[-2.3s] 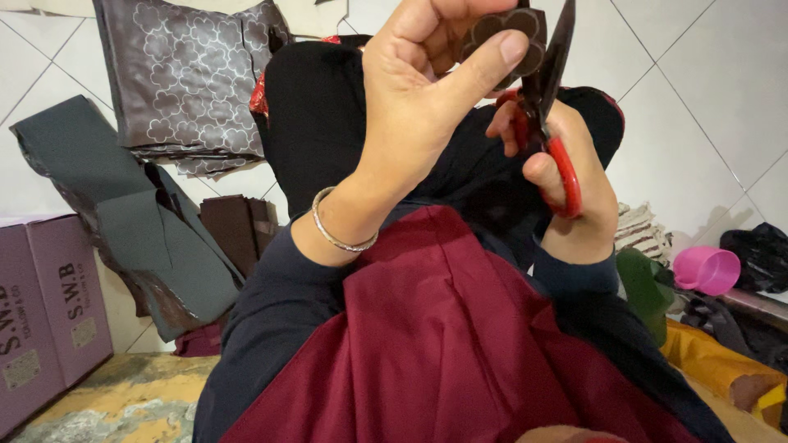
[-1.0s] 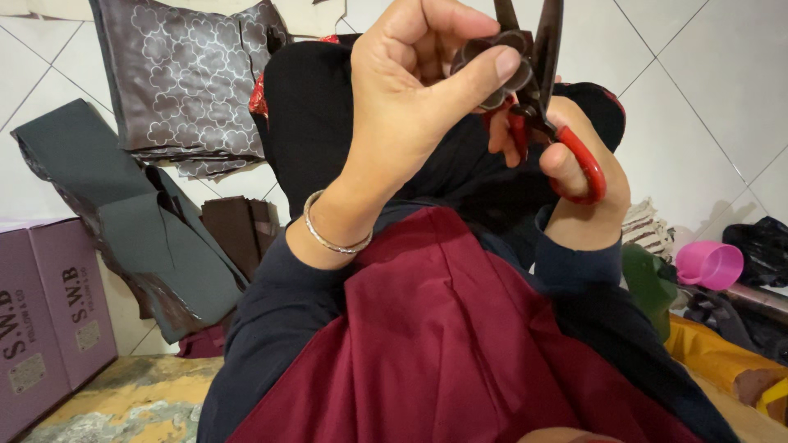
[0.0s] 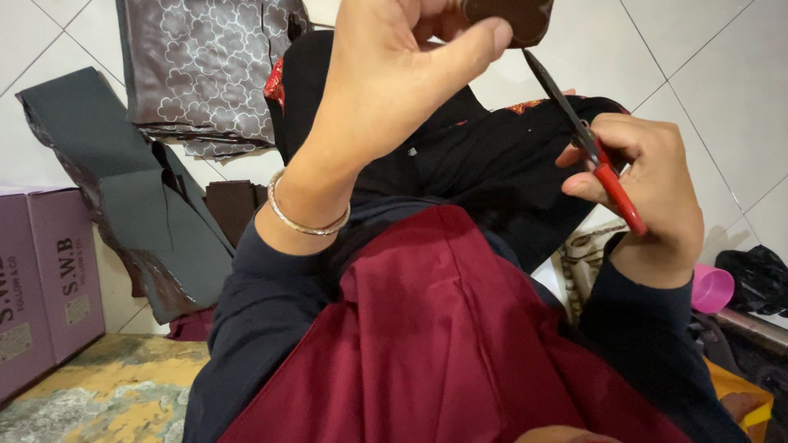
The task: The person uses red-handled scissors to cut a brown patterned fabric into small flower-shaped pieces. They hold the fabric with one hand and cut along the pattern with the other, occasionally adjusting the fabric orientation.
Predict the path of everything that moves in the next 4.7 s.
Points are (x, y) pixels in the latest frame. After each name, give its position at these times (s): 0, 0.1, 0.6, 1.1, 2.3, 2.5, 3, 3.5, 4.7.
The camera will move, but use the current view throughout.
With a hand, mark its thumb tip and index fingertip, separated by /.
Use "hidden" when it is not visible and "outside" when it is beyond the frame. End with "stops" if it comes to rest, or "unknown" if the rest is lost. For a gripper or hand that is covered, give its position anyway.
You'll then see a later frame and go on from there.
red-handled scissors: (589, 145) (590, 143) (587, 145) (590, 143) (610, 131) (608, 128) (669, 79) (592, 28) (587, 49)
small brown flower-shaped fabric piece: (511, 18) (511, 18) (518, 23) (520, 22) (524, 21) (526, 19) (527, 15) (517, 24) (497, 67)
left hand: (498, 32)/(496, 11) (502, 28)/(497, 18) (505, 33)/(481, 31) (507, 29)/(475, 36) (507, 26)/(492, 43) (506, 22)/(494, 37) (516, 37)/(506, 12) (503, 62)/outside (494, 90)/(501, 49)
right hand: (560, 193)/(574, 165) (561, 193)/(574, 163) (563, 195)/(573, 168) (566, 194)/(579, 169) (588, 193)/(617, 161) (591, 195)/(602, 153) (604, 117)/(617, 99) (533, 36)/(557, 27) (518, 74)/(541, 59)

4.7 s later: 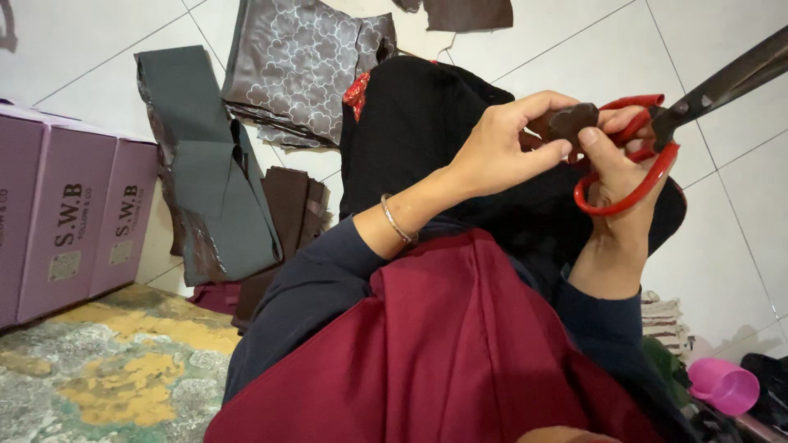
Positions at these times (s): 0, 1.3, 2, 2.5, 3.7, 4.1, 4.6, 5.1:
red-handled scissors: (659, 126) (744, 189) (736, 166) (716, 162) (720, 168) (717, 168) (719, 171) (683, 117)
small brown flower-shaped fabric piece: (569, 123) (695, 154) (674, 133) (655, 133) (669, 137) (666, 137) (667, 138) (598, 112)
stack of brown flower-patterned fabric sheets: (298, 68) (298, 68) (298, 68) (298, 68) (309, 70) (305, 68) (302, 67) (267, 65)
left hand: (563, 143)/(578, 108) outside (251, 53)/(233, 10) (313, 73)/(229, 28) (276, 67)/(243, 102) (270, 49)/(284, 56) (286, 56)/(280, 60) (272, 90)/(220, 111)
right hand: (587, 135)/(612, 126) (699, 169)/(722, 168) (681, 150)/(703, 155) (663, 152)/(684, 151) (675, 157)/(698, 158) (673, 153)/(696, 153) (675, 155)/(699, 157) (619, 129)/(629, 132)

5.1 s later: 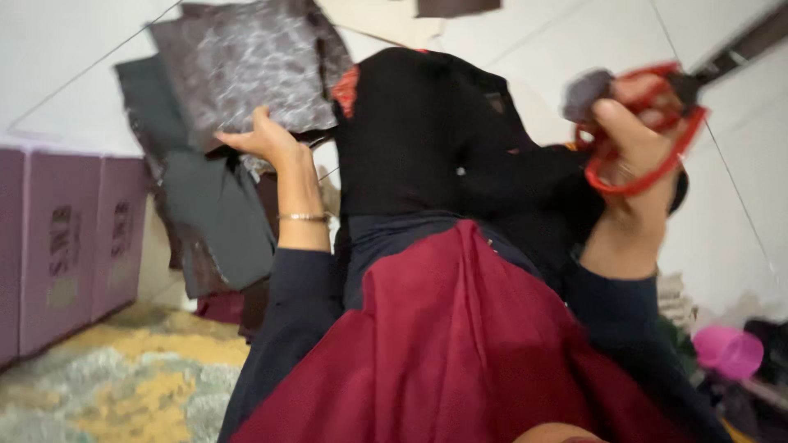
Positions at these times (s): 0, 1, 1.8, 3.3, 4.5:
red-handled scissors: (675, 96) (695, 134) (584, 173) (566, 180) (564, 188)
small brown flower-shaped fabric piece: (589, 96) (566, 114) (552, 112) (547, 133) (536, 136)
left hand: (255, 96)/(203, 122) (569, 136)/(570, 112) (560, 130)/(556, 105) (557, 138)/(550, 132) (551, 136)/(543, 132)
right hand: (610, 112)/(621, 115) (597, 146)/(622, 130) (562, 209)/(551, 157) (558, 228)/(526, 167) (562, 226)/(537, 212)

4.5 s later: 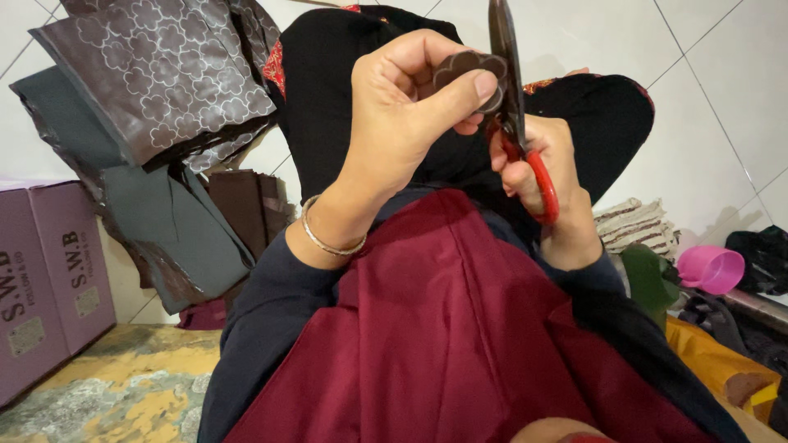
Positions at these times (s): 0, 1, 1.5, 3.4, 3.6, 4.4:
red-handled scissors: (517, 133) (545, 110) (534, 115) (476, 145) (499, 145) (548, 134)
small brown flower-shaped fabric piece: (472, 81) (416, 16) outside hidden outside (511, 21)
left hand: (487, 78)/(479, 75) (431, 40)/outside (422, 19)/outside unknown
right hand: (516, 175)/(497, 163) (525, 144)/(523, 140) (510, 143)/(508, 119) (465, 172)/(466, 149) (478, 165)/(473, 151) (536, 175)/(509, 151)

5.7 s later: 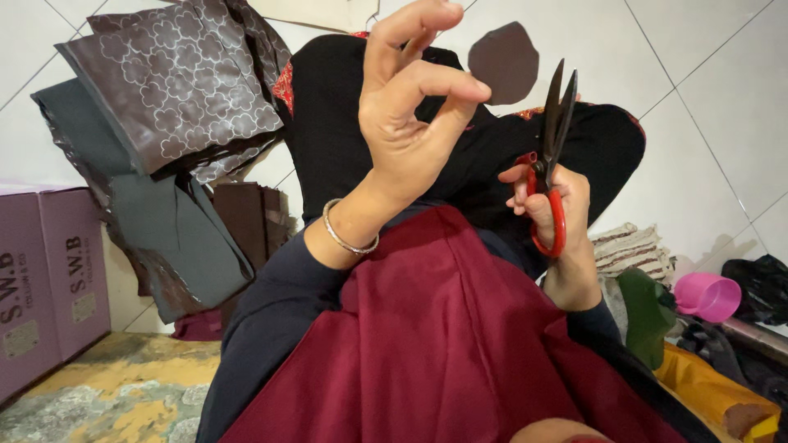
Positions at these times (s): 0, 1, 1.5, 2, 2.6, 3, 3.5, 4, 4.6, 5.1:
red-handled scissors: (545, 166) (621, 50) (619, 38) (610, 32) (619, 29) (629, 21) (630, 29) (634, 49) (632, 40) (647, 33)
small brown flower-shaped fabric piece: (504, 63) (506, 52) (503, 51) (494, 51) (504, 40) (512, 34) (515, 36) (519, 58) (522, 54) (527, 49)
left hand: (474, 89)/(473, 93) (481, 83)/(469, 59) (461, 63)/(456, 39) (449, 61)/(442, 35) (447, 439)/(649, 441) (535, 401)/(625, 437) (483, 127)/(490, 106) (564, 347)/(652, 333) (592, 402)/(681, 416) outside/(569, 438)
right hand: (533, 201)/(509, 176) (529, 80)/(545, 49) (527, 75)/(539, 55) (522, 73)/(528, 53) (530, 66)/(541, 45) (536, 60)/(550, 35) (537, 67)/(550, 44) (527, 74)/(530, 51) (540, 74)/(549, 65) (545, 71)/(559, 55)

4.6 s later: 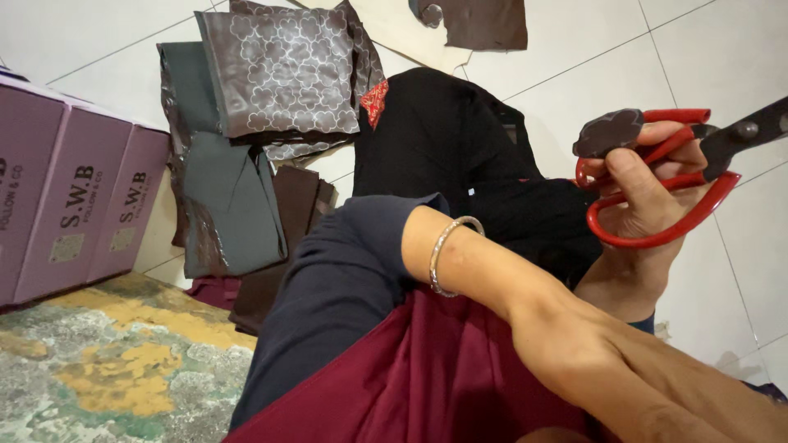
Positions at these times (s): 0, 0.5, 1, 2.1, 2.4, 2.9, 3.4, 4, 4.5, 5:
red-handled scissors: (712, 148) (729, 144) (710, 143) (748, 210) (714, 164) (689, 148) (684, 32) outside outside outside
small brown flower-shaped fabric piece: (608, 133) (617, 130) (598, 130) (688, 178) (644, 142) (624, 127) (607, 23) outside outside outside
left hand: outside (510, 431)/outside (523, 434)/outside (421, 192)/(408, 106) (413, 183)/(399, 97) (416, 170)/(403, 86) (424, 170)/(414, 89) (406, 181)/(396, 93) (446, 154)/(443, 86) (496, 153)/(472, 150)
right hand: (620, 153)/(631, 148) (629, 151)/(645, 142) (613, 152)/(621, 144) (688, 199)/(704, 188) (654, 163)/(666, 153) (629, 145)/(644, 138) (618, 40)/(630, 45) outside outside outside

